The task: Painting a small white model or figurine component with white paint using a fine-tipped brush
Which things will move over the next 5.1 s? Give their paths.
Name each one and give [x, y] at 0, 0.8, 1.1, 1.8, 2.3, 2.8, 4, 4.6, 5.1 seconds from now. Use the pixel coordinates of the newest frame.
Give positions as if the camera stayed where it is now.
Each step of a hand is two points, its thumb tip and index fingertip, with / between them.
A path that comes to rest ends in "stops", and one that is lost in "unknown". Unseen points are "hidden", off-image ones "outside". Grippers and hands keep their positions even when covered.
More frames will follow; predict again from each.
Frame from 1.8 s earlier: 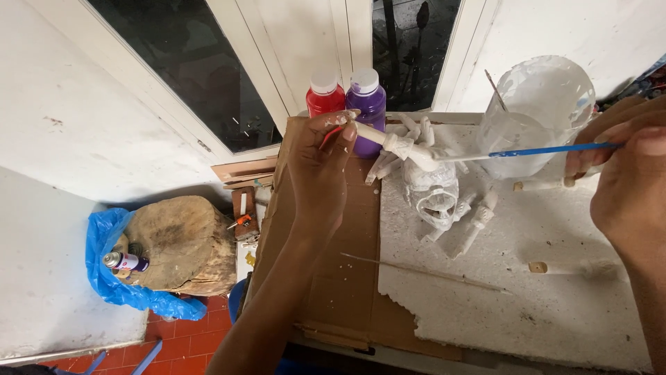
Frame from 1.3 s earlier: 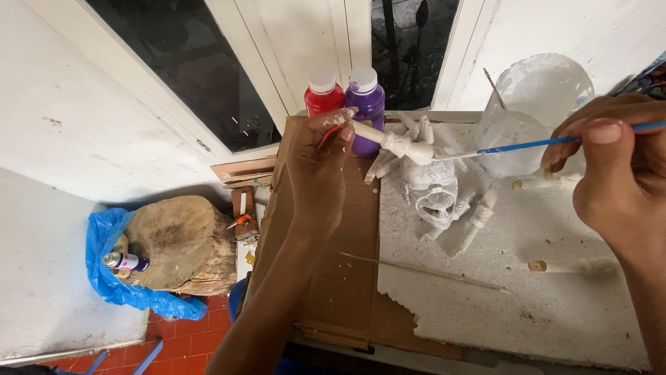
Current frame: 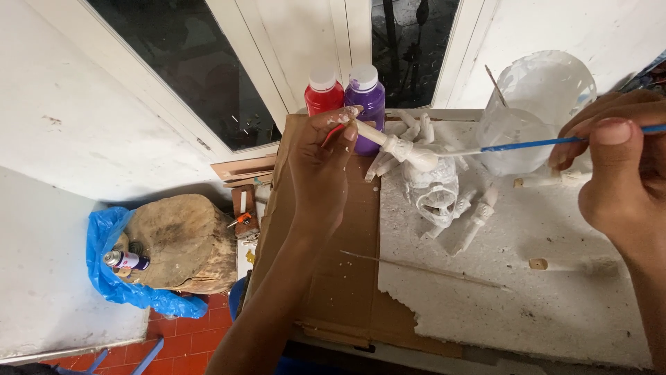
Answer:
blue fine-tipped paintbrush: [562, 141] [562, 141] [544, 146] [549, 147] [562, 150] [559, 151] [565, 148] [564, 155] [553, 152]
right hand: [604, 109]/[582, 140] [640, 115]/[589, 142] [599, 127]/[577, 137] [617, 131]/[586, 143] [637, 118]/[592, 138] [607, 113]/[582, 149] [637, 109]/[595, 136] [639, 120]/[597, 140] [629, 127]/[592, 143]

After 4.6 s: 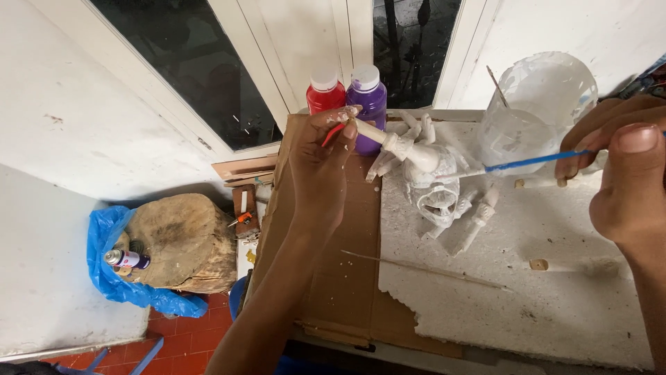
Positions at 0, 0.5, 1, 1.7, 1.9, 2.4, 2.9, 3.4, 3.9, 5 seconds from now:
blue fine-tipped paintbrush: [564, 155] [554, 152] [544, 155] [549, 158] [555, 160] [537, 146] [536, 146] [529, 147] [528, 144] [539, 144]
left hand: [353, 128]/[348, 118] [353, 127]/[347, 117] [354, 127]/[350, 118] [357, 127]/[351, 118] [356, 127]/[351, 118] [366, 128]/[355, 121] [368, 131]/[356, 122] [369, 134]/[354, 129] [366, 133]/[360, 125] [362, 133]/[366, 119]
right hand: [639, 120]/[597, 140] [628, 127]/[592, 144] [609, 146]/[573, 149] [599, 135]/[575, 148] [612, 123]/[587, 149] [604, 142]/[576, 137] [595, 142]/[568, 137] [583, 143]/[563, 143] [585, 140]/[559, 140] [598, 131]/[576, 134]

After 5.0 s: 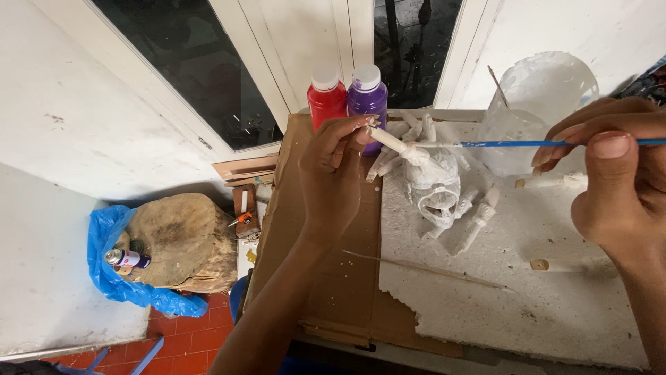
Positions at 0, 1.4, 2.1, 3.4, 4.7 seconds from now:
white figurine limb: [404, 149] [380, 172] [386, 171] [410, 156] [409, 155]
blue fine-tipped paintbrush: [540, 144] [489, 173] [488, 169] [555, 128] [538, 146]
right hand: [600, 130]/[578, 134] [525, 163]/[510, 171] [517, 145]/[509, 166] [603, 93]/[568, 129] [593, 117]/[571, 142]

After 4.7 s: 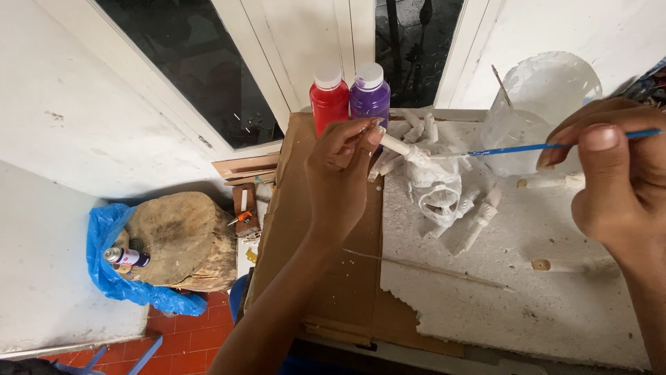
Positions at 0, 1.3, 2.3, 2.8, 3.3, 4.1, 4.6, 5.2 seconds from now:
blue fine-tipped paintbrush: [543, 146] [548, 148] [538, 147] [538, 144] [541, 149] [542, 157] [538, 149] [518, 172]
left hand: [378, 133]/[376, 121] [376, 133]/[375, 126] [379, 134]/[375, 134] [379, 133]/[373, 136] [378, 132]/[365, 151] [377, 131]/[365, 155] [378, 132]/[363, 157] [379, 133]/[356, 165]
right hand: [599, 117]/[576, 142] [607, 118]/[578, 142] [604, 128]/[571, 146] [603, 127]/[576, 144] [608, 131]/[573, 147] [607, 132]/[578, 154] [602, 129]/[572, 153] [567, 162]/[550, 164]

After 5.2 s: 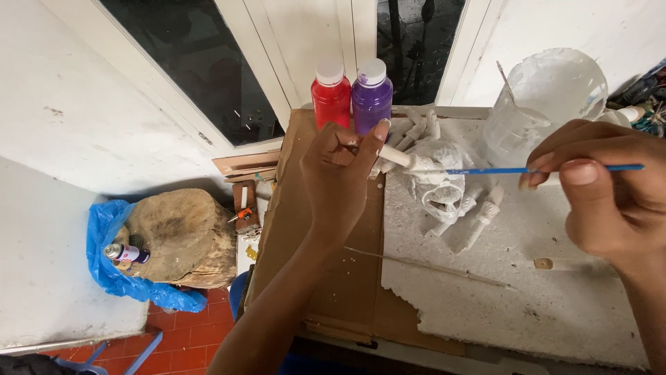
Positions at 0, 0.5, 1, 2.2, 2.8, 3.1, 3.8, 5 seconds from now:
blue fine-tipped paintbrush: [522, 170] [542, 166] [546, 154] [553, 160] [558, 154] [564, 157] [558, 156] [526, 167]
left hand: [381, 129]/[358, 161] [381, 129]/[355, 164] [381, 128]/[363, 155] [380, 127]/[372, 145] [377, 127]/[373, 140] [377, 127]/[375, 139] [372, 126]/[373, 138] [369, 122]/[366, 142]
right hand: [572, 160]/[554, 161] [599, 157]/[565, 167] [614, 141]/[572, 159] [628, 138]/[587, 149] [615, 122]/[587, 148] [633, 121]/[588, 153] [612, 124]/[582, 152] [567, 142]/[548, 164]

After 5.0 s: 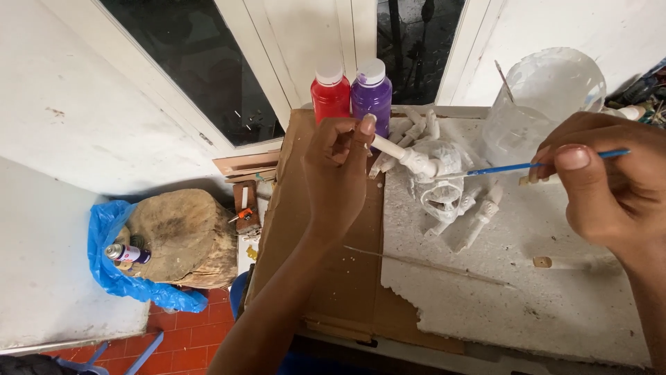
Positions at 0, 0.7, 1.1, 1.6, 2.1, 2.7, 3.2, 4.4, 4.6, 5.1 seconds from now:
white figurine limb: [403, 155] [402, 147] [401, 146] [413, 159] [413, 159] [413, 157] [411, 155] [416, 158] [418, 159] [422, 158]
blue fine-tipped paintbrush: [524, 166] [537, 160] [546, 159] [541, 145] [529, 150] [528, 151] [527, 149] [611, 94] [619, 102] [557, 110]
left hand: [368, 122]/[366, 142] [356, 120]/[358, 139] [355, 119]/[358, 137] [376, 131]/[377, 137] [378, 130]/[381, 132] [377, 129]/[383, 124] [379, 129]/[384, 122] [382, 130]/[387, 125] [384, 130]/[388, 125] [388, 132]/[393, 125]
right hand: [564, 141]/[546, 163] [574, 137]/[563, 147] [591, 133]/[577, 147] [608, 134]/[559, 157] [581, 138]/[556, 143] [588, 142]/[560, 143] [589, 140]/[562, 141] outside/[651, 127] outside/[655, 138] [572, 92]/[572, 100]

